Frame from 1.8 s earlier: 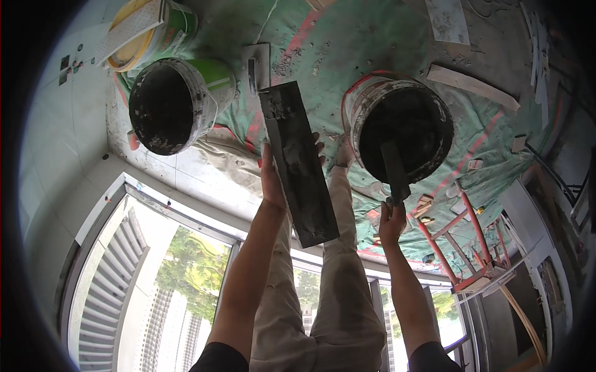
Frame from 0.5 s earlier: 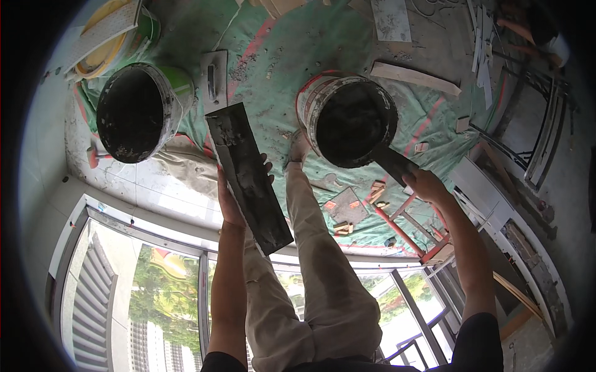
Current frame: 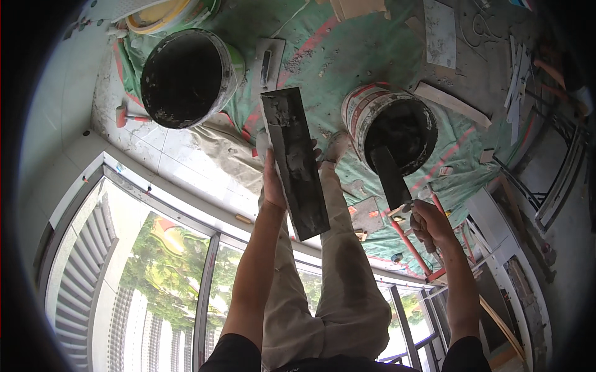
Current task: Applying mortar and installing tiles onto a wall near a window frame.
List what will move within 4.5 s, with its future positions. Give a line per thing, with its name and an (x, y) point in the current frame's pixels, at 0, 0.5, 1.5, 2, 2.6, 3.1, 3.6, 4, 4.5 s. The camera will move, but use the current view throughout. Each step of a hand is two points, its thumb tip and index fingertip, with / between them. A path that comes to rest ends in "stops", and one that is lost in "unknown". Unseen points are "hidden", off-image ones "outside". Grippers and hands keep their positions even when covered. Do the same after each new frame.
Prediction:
long narrow white tile with mortar on its back: (295, 164) (308, 152) (309, 221) (287, 318) (238, 346) (334, 356) (261, 354) (146, 324) (115, 317)
mortar trowel: (399, 191) (356, 224) (389, 174) stops
left hand: (265, 148)/(303, 135) (276, 134)/(315, 124) (257, 186)/(328, 168) (135, 323)/(400, 269) (121, 368)/(201, 354) outside/(363, 338) (169, 351)/(256, 340) (78, 311)/(85, 280) (72, 318)/(66, 274)
right hand: (417, 204)/(409, 215) (342, 258)/(347, 253) (370, 239)/(364, 242) (368, 235)/(368, 233) (371, 226)/(371, 223) (418, 250)/(412, 248) (419, 249)/(411, 246) (390, 255)/(387, 250) (393, 244)/(389, 238)

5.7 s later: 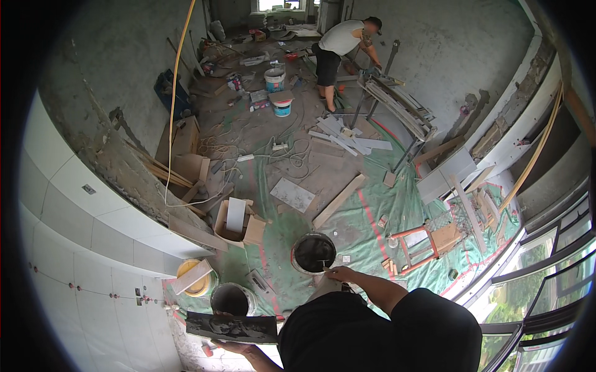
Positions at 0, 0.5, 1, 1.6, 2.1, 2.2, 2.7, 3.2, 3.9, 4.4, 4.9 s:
long narrow white tile with mortar on its back: (232, 327) (236, 331) (235, 342) (232, 345) (237, 333) (238, 332) (238, 333) (233, 331) outside outside outside
left hand: (211, 337)/(214, 314) (213, 342)/(215, 316) (216, 353)/(215, 329) (209, 355)/(209, 333) (212, 341)/(216, 317) (213, 341)/(217, 317) (214, 341)/(217, 317) (215, 342)/(214, 317) outside outside outside
right hand: (323, 275)/(327, 275) (331, 275)/(336, 278) (325, 295)/(328, 283) (326, 287)/(330, 283) (331, 293)/(333, 282) (332, 293)/(334, 282) (332, 293)/(335, 281) (329, 269)/(336, 268) (271, 290)/(278, 290) (238, 354)/(244, 353) (223, 346)/(228, 346)

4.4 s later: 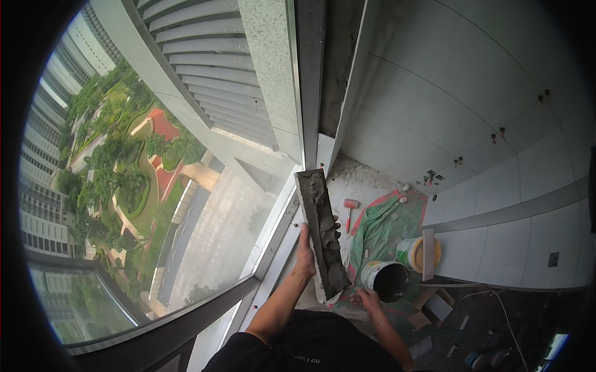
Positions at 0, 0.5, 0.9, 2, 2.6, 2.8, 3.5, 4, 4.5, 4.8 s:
long narrow white tile with mortar on its back: (322, 233) (324, 228) (349, 245) (314, 163) (285, 130) (288, 129) (299, 127) (300, 125) (301, 127) (304, 128)
left hand: (302, 222)/(332, 218) (302, 206)/(332, 206) (333, 219)/(359, 223) (297, 159)/(314, 151) (308, 127)/(291, 112) (319, 123)/(294, 109) (326, 129)/(306, 111) (327, 124)/(306, 105) (331, 122)/(312, 106) (330, 122)/(313, 104)
right hand: (360, 288)/(356, 290) (373, 274)/(369, 276) (381, 291)/(377, 293) (348, 237)/(332, 238) (333, 181)/(320, 178) (335, 169)/(325, 165) (331, 151)/(326, 149) stops

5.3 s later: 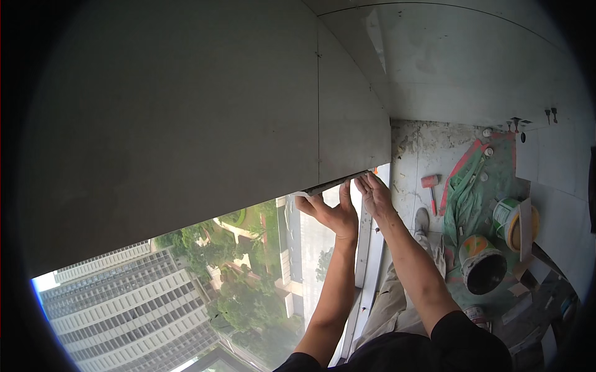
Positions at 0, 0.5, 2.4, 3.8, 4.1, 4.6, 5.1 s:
long narrow white tile with mortar on its back: (330, 184) (314, 181) (336, 139) (339, 128) (341, 129) (338, 136) (347, 129)
red rubber mallet: (429, 181) (429, 181) (431, 179) (325, 188) (325, 179) (321, 178) (324, 185)
left hand: (344, 180)/(300, 179) (343, 177)/(291, 179) (366, 145)/(336, 145) (368, 141)/(347, 133) (368, 141)/(349, 133) (366, 144)/(345, 140) (367, 149)/(355, 147)
right hand: (369, 172)/(363, 169) (410, 224)/(407, 226) (445, 188)/(448, 172) (359, 191)/(348, 194) (363, 186)/(352, 181) (363, 187)/(350, 186) (363, 193)/(349, 196)

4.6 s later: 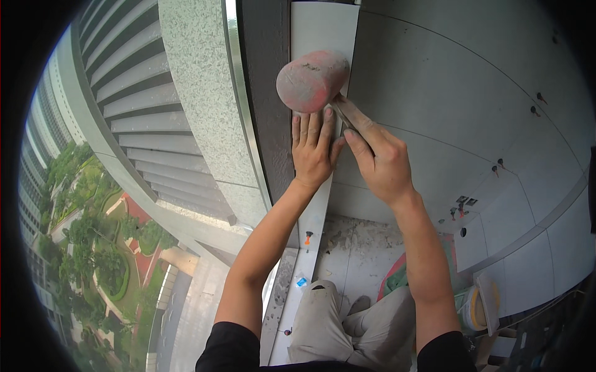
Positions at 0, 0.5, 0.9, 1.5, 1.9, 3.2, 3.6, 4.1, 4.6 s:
long narrow white tile with mortar on its back: (319, 107) (319, 127) (319, 139) (319, 138) (326, 134) (318, 115) (317, 104) (309, 107) (309, 102)
red rubber mallet: (312, 81) (310, 94) (307, 107) (309, 108) (311, 107) (376, 104) (385, 127) (308, 61) (309, 51)
left hand: (340, 137)/(327, 110) (324, 172)/(319, 150) (326, 174)/(322, 153) (328, 168)/(329, 148) (344, 170)/(341, 144) (349, 108)/(340, 74) (346, 103)/(336, 71) (333, 124)/(317, 96) (334, 115)/(321, 83)
right hand: (351, 132)/(346, 101) (350, 139)/(342, 110) (346, 150)/(340, 124) (350, 150)/(344, 126) (347, 150)/(340, 124) (394, 163)/(399, 133) (395, 175)/(400, 152) (340, 119)/(340, 86) (344, 112)/(342, 81)

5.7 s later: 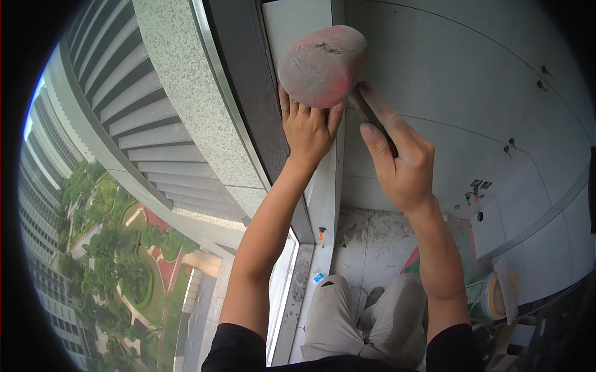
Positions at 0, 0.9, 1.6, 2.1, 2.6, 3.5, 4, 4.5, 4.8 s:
long narrow white tile with mortar on its back: (310, 102) hidden (320, 192) stops
red rubber mallet: (322, 66) (399, 317) hidden hidden hidden hidden hidden hidden hidden
right hand: (368, 128)/(371, 93) (396, 329)/(398, 335) (389, 329)/(391, 331) (317, 277)/(320, 274) (312, 273)/(314, 271) (316, 266)/(316, 265) (314, 279)/(315, 279) stops

